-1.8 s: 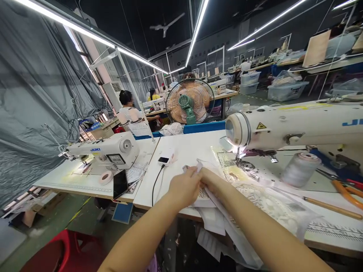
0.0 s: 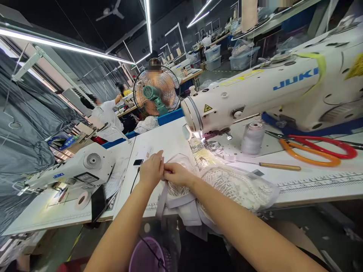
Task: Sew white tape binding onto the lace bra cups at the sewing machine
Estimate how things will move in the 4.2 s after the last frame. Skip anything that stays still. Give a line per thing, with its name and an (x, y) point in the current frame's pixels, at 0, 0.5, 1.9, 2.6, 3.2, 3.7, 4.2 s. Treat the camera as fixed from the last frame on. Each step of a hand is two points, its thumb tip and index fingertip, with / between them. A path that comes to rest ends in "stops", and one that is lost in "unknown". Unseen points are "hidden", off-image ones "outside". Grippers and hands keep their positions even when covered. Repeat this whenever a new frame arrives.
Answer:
white lace bra: (201, 189) (204, 193) (203, 191) (202, 194) (200, 188) (200, 193) (194, 194)
left hand: (161, 160)/(162, 153) (161, 166)/(163, 170) (160, 173)/(160, 174) (141, 173)/(147, 171) (146, 170)/(149, 161) (162, 180)/(165, 171) (183, 196)/(185, 179)
right hand: (164, 175)/(162, 174) (160, 172)/(160, 172) (169, 175)/(164, 171) (164, 170)/(169, 176) (163, 165)/(170, 174) (167, 175)/(168, 161) (252, 230)/(249, 222)

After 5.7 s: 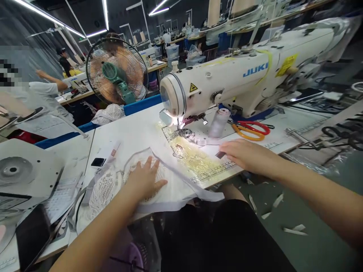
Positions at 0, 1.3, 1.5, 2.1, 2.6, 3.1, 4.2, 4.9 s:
white lace bra: (139, 190) (140, 194) (146, 203) (154, 201) stops
small flat grey blade: (221, 154) (173, 173) (182, 173) (153, 160) (151, 155) (151, 157) (156, 159) (158, 159)
left hand: (166, 180)/(158, 160) (162, 183)/(155, 168) (154, 188)/(154, 174) (167, 180)/(162, 163) (167, 181)/(160, 163) (164, 182)/(160, 163) (165, 181)/(159, 162) (166, 185)/(163, 164)
right hand: (228, 158)/(222, 158) (176, 176)/(179, 178) (185, 175)/(186, 177) (163, 162)/(168, 170) (161, 157)/(162, 162) (161, 160)/(162, 164) (171, 163)/(170, 167) (170, 162)/(170, 167)

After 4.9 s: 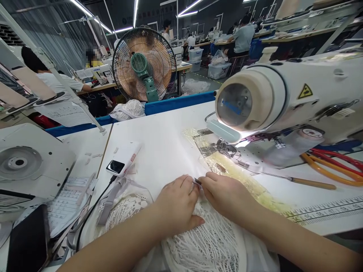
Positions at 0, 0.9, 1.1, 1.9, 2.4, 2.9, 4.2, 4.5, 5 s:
white lace bra: (187, 238) (189, 239) (189, 239) (189, 239) (189, 237) (180, 229) (162, 247) (162, 245) (161, 240)
small flat grey blade: (197, 181) (210, 188) (203, 184) (206, 187) (230, 196) (206, 186) (233, 222) (213, 202) (206, 199)
left hand: (205, 222)/(198, 186) (207, 224)/(204, 192) (206, 224)/(205, 191) (206, 223)/(205, 190) (208, 220)/(199, 187) (220, 239)/(211, 194) (230, 246)/(213, 208) (239, 260)/(219, 212) (234, 254)/(220, 212)
right hand: (209, 186)/(207, 192) (226, 193)/(220, 199) (216, 189)/(213, 195) (220, 191)/(213, 195) (243, 200)/(245, 211) (219, 190)/(217, 196) (241, 228)/(234, 234) (224, 205)/(215, 206) (219, 206)/(215, 210)

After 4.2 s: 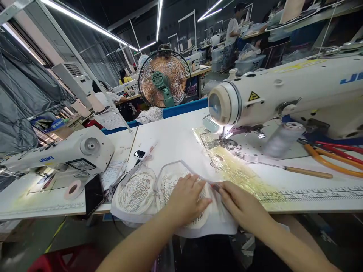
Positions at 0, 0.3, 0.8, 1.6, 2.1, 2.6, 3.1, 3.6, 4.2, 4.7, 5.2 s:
white lace bra: (167, 196) (167, 196) (167, 194) (167, 193) (167, 194) (167, 192) (167, 193) (168, 183) (167, 180) stops
small flat grey blade: (216, 187) (206, 177) (202, 176) (203, 176) (209, 178) (208, 178) (225, 184) (225, 190) (205, 177) (208, 181) (206, 180)
left hand: (211, 200)/(206, 180) (217, 209)/(210, 184) (216, 208)/(211, 184) (215, 206)/(211, 184) (215, 206)/(212, 183) (214, 206)/(212, 183) (213, 205)/(212, 184) (197, 190)/(203, 183) (208, 204)/(212, 192) (211, 212)/(213, 198) (211, 211)/(215, 198)
right hand: (219, 189)/(217, 195) (213, 178)/(209, 181) (210, 180)/(208, 183) (211, 180)/(208, 183) (215, 180)/(214, 186) (215, 181)/(213, 185) (235, 189)/(233, 196) (232, 194)/(226, 194) (210, 179)/(212, 186) (215, 184)/(215, 191) (212, 182)/(215, 190)

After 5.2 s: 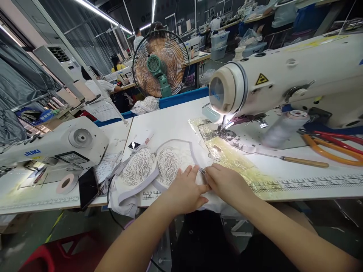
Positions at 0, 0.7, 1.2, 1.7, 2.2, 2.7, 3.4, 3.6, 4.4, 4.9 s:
white lace bra: (163, 172) (163, 172) (163, 173) (163, 172) (159, 166) stops
small flat grey blade: (203, 172) (213, 177) (206, 175) (222, 176) (220, 173) (200, 163) (214, 168) (209, 167) (217, 170) (225, 175)
left hand: (208, 202)/(211, 189) (207, 200)/(214, 186) (207, 201)/(211, 190) (207, 199)/(213, 181) (205, 184)/(203, 169) (208, 189)/(210, 176) (210, 188)/(213, 173) (210, 188)/(213, 173) (224, 198)/(222, 177) (224, 199)/(226, 180)
right hand: (209, 174)/(212, 181) (220, 180)/(221, 188) (214, 177)/(215, 185) (228, 181)/(230, 189) (225, 175)/(223, 180) (209, 169)/(207, 171) (224, 171)/(220, 176) (217, 172)/(216, 175) (228, 175)/(223, 177) (237, 180)/(235, 185)

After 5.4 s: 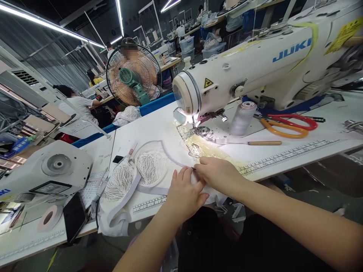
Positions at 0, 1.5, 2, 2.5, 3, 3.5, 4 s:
small flat grey blade: (195, 168) (217, 172) (220, 172) (224, 173) (239, 173) (211, 171) (228, 167)
left hand: (207, 196)/(206, 179) (226, 199)/(219, 176) (218, 196)/(223, 177) stops
right hand: (204, 171)/(203, 175) (227, 174)/(225, 177) (230, 175)/(228, 179) (236, 174)/(232, 179) (253, 174)/(250, 181) (222, 174)/(222, 179) (241, 170)/(240, 176)

